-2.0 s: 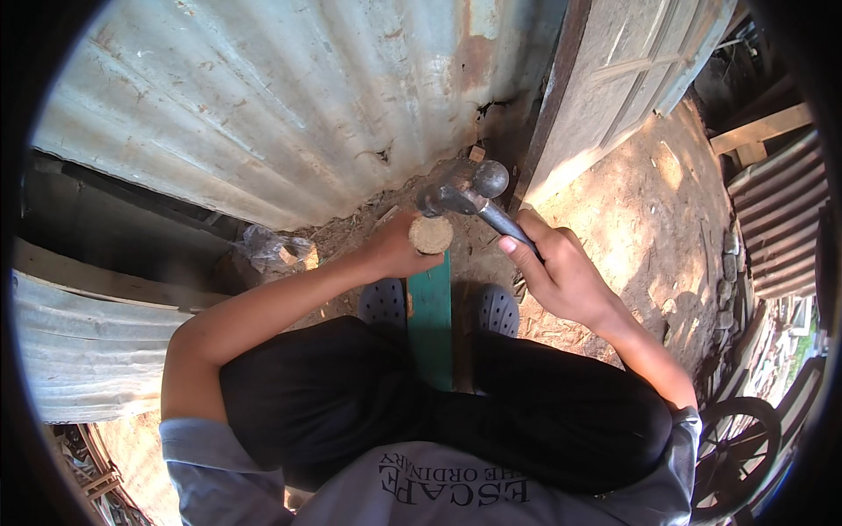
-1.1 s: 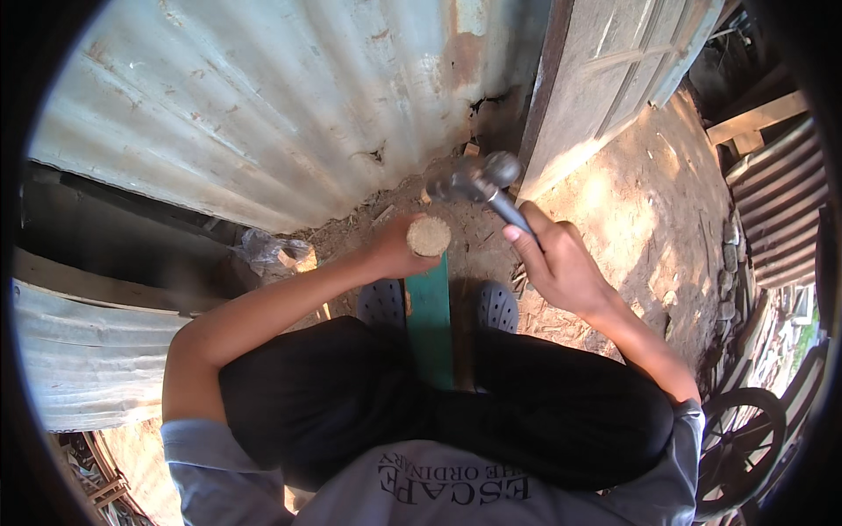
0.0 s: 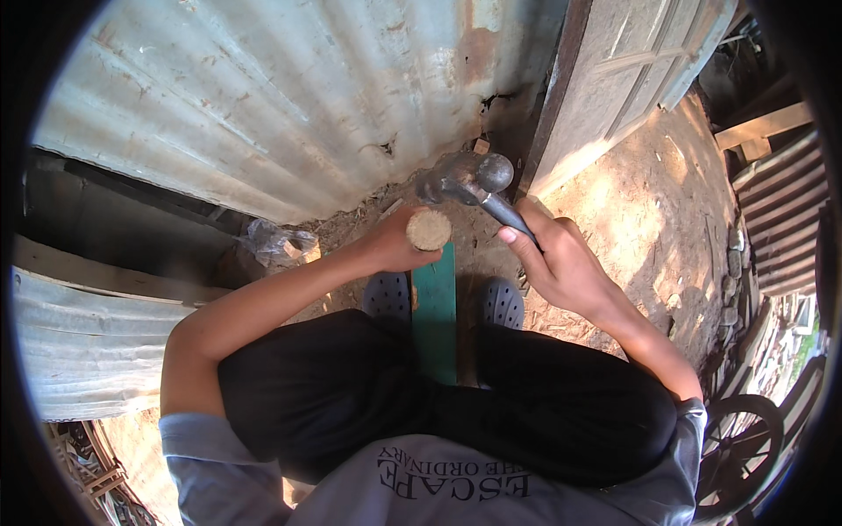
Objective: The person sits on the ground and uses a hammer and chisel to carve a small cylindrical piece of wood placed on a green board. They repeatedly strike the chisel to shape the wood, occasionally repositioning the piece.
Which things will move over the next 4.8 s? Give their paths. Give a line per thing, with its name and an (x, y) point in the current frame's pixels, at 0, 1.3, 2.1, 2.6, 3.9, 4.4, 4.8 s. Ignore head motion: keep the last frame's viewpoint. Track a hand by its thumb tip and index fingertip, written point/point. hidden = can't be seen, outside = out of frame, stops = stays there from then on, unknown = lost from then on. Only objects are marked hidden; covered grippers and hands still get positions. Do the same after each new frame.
ball-peen hammer: (497, 208) (531, 201) (515, 202) (511, 202) (521, 227) (531, 235) (619, 202)
wooden-handled chisel: (426, 233) (434, 235) (417, 233) (418, 241) (418, 227) (434, 224) (494, 242)
left hand: (439, 252)/(438, 227) (445, 258)/(443, 234) (428, 248)/(423, 232) (428, 254)/(424, 244) (434, 249)/(430, 230) (458, 243)/(442, 223) (521, 245)/(513, 226)
right hand: (505, 233)/(517, 232) (510, 237)/(516, 226) (520, 225)/(534, 237) (515, 227)/(522, 233) (530, 252)/(539, 251) (538, 256)/(547, 255) (613, 219)/(618, 230)

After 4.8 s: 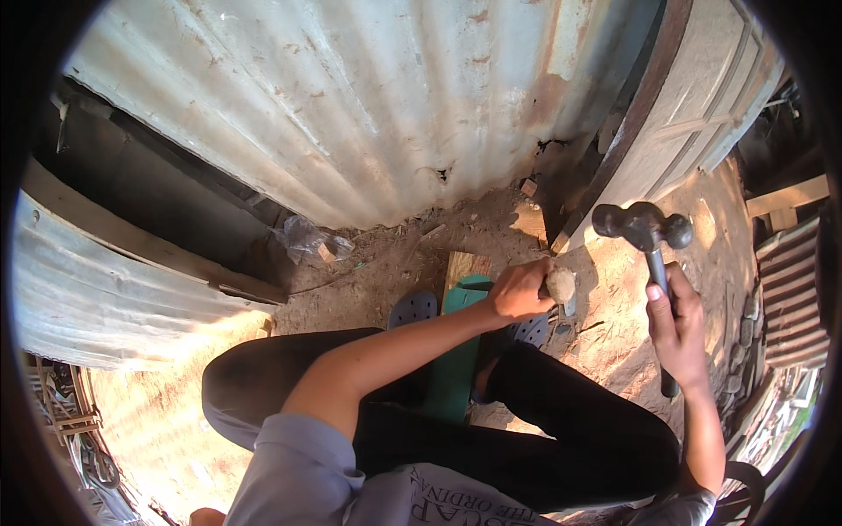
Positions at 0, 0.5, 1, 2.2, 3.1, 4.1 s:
ball-peen hammer: (657, 270) (662, 295) (670, 267) (587, 351) (610, 357) (607, 361)
wooden-handled chisel: (529, 285) (530, 295) (526, 299) (519, 319) (525, 309) (521, 309)
left hand: (554, 292)/(549, 273) (560, 307)/(555, 285) (553, 312)/(553, 290) (543, 339)/(544, 323) (553, 328)/(549, 309) (547, 335)/(544, 312)
right hand: (649, 285)/(651, 295) (664, 306)/(642, 323) (669, 276)/(664, 289) (579, 359)/(573, 367) (601, 362)/(589, 367) (605, 370)/(599, 369)

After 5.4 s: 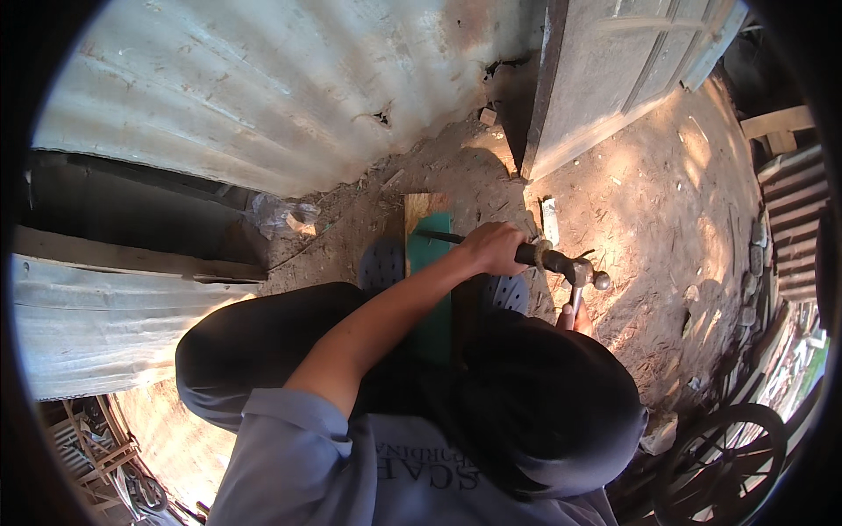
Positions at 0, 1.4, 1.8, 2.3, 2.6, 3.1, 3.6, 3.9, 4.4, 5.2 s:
ball-peen hammer: (576, 297) (621, 295) (586, 288) (593, 289) (606, 288) (631, 298) (614, 294) (622, 296) (606, 289) (575, 292)
wooden-handled chisel: (488, 245) (493, 244) (482, 245) (487, 241) (484, 245) (468, 281) (481, 258) (482, 251) stops
left hand: (520, 271)/(519, 247) (521, 262)/(513, 240) (515, 259)/(510, 238) (514, 262)/(510, 239) (514, 266)/(508, 248) (484, 305)/(486, 295) (507, 284)/(505, 268) (508, 275)/(506, 255) (513, 267)/(510, 244) (509, 268)/(506, 248)
right hand: (572, 303)/(565, 307) (598, 298)/(588, 302) (591, 298)/(578, 307) (587, 297)/(576, 308) (585, 294)/(573, 305) (626, 302)/(614, 313) (612, 301)/(601, 310) (615, 302)/(606, 309) (589, 296)/(575, 309) (572, 301)/(562, 308)

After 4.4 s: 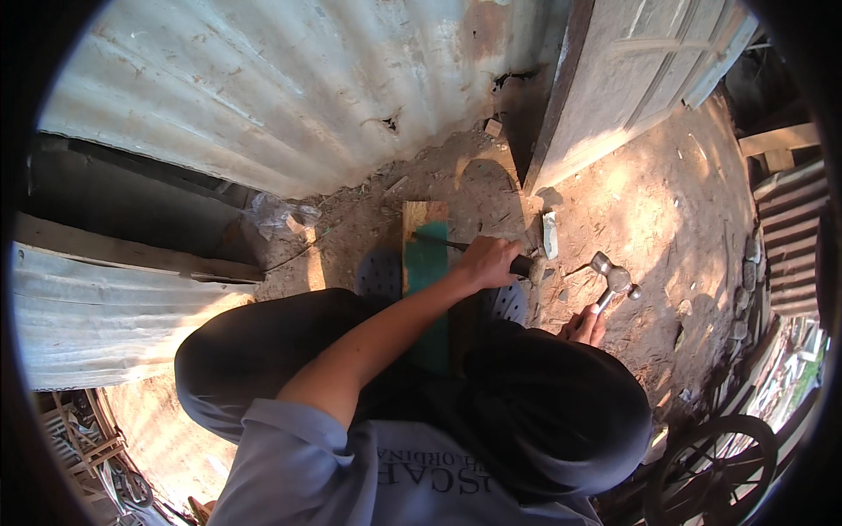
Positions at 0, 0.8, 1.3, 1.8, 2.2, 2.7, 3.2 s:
ball-peen hammer: (604, 301) (574, 304) (566, 303) (583, 317) (584, 318) (605, 317) (572, 316)
left hand: (513, 277)/(511, 255) (509, 278)/(507, 258) (505, 281)/(502, 262) (497, 292)/(496, 279) (508, 298)/(509, 281) stops
right hand: (587, 307)/(573, 320) (570, 312)/(560, 318) (570, 310)/(560, 323) (584, 321)/(573, 331) (580, 324)/(572, 329) (607, 326)/(589, 332) (570, 327)/(563, 329)

